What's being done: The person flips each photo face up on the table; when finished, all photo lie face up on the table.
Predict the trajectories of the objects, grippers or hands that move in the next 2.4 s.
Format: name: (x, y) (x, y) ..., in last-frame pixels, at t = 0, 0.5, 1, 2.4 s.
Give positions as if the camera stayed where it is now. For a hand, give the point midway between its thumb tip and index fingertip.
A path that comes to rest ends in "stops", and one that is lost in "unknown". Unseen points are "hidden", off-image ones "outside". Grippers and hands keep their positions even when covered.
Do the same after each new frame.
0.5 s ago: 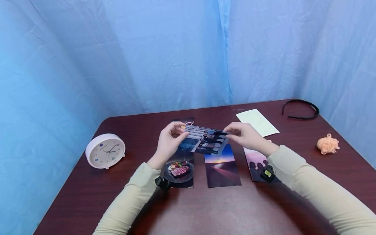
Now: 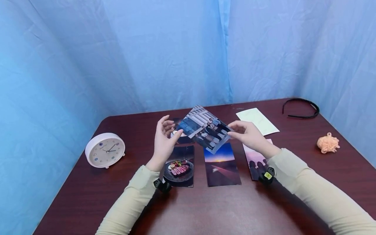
photo of people outside an office building: (204, 129) (207, 117) (205, 117) (211, 117)
left hand: (179, 123) (192, 129) (199, 131) (203, 126)

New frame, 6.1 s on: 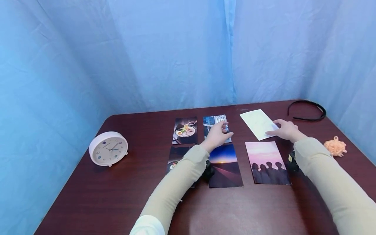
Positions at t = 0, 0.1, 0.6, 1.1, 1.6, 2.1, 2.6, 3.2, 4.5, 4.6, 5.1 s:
family portrait photo with white back: (260, 124) (259, 124) (257, 124) (255, 124) (251, 123) (251, 124) (251, 126) (247, 122) (248, 103) (246, 103) (236, 105)
left hand: (233, 127) (235, 128) (248, 126) (252, 131) (248, 131) (249, 133) (250, 135) (248, 130) (228, 116) (227, 115) (221, 117)
right hand: (273, 127) (271, 128) (267, 130) (263, 132) (261, 132) (261, 134) (262, 136) (265, 123) (268, 110) (266, 110) (259, 112)

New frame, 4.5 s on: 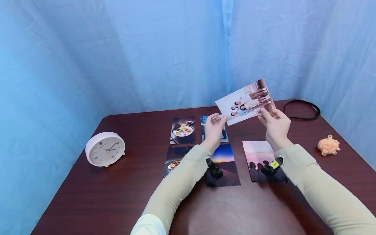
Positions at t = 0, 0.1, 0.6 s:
family portrait photo with white back: (246, 102) (243, 103) (234, 104)
right hand: (265, 110) (263, 110) (257, 112)

